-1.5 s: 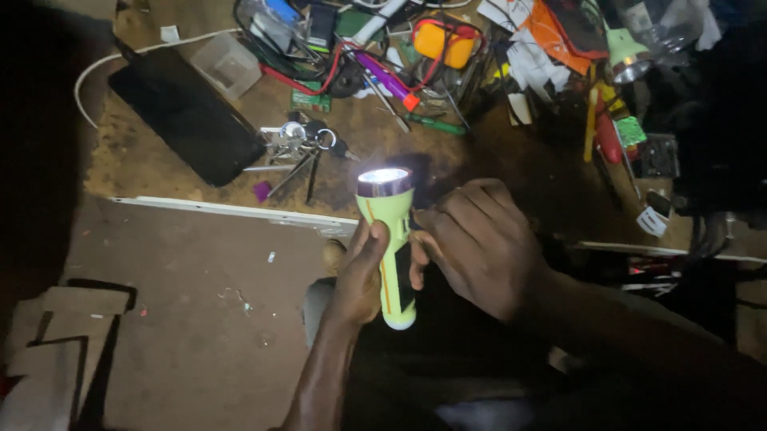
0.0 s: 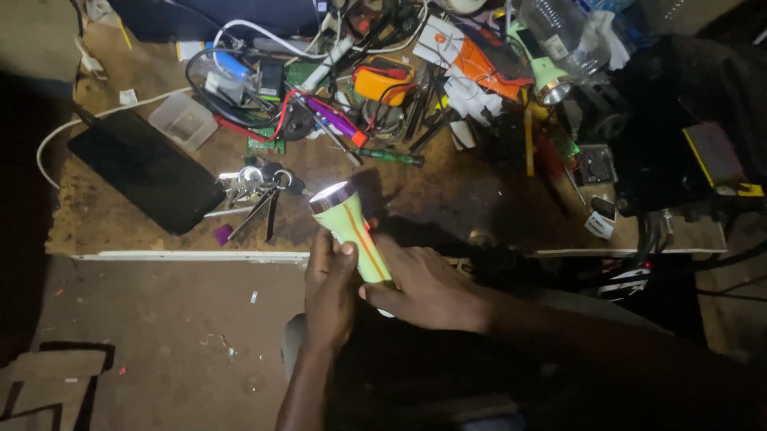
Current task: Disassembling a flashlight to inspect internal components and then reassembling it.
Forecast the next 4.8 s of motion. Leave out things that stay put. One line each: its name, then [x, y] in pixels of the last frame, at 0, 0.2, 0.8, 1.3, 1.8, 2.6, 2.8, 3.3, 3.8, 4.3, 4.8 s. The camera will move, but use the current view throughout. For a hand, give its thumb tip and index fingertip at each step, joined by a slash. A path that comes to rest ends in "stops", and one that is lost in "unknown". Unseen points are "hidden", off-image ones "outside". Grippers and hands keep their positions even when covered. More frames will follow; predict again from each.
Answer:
light green flashlight with orange stripe: [357, 245] [364, 229] [370, 192] [334, 246] [331, 257] [350, 279] stops
thin black charging cable: hidden hidden hidden [384, 165] [406, 185] [419, 201] [424, 200] stops
left hand: [352, 246]/[342, 211] [343, 242]/[330, 217] [330, 260]/[327, 231] [343, 256]/[335, 235] [314, 243]/[337, 232] [320, 253]/[351, 249] [320, 254]/[356, 246] [324, 259]/[365, 248] stops
right hand: [365, 291]/[373, 260] [375, 273]/[382, 249] [392, 261]/[386, 193] [369, 293]/[370, 253] [365, 318]/[348, 269] [357, 309]/[352, 283] [361, 316]/[353, 285] stops

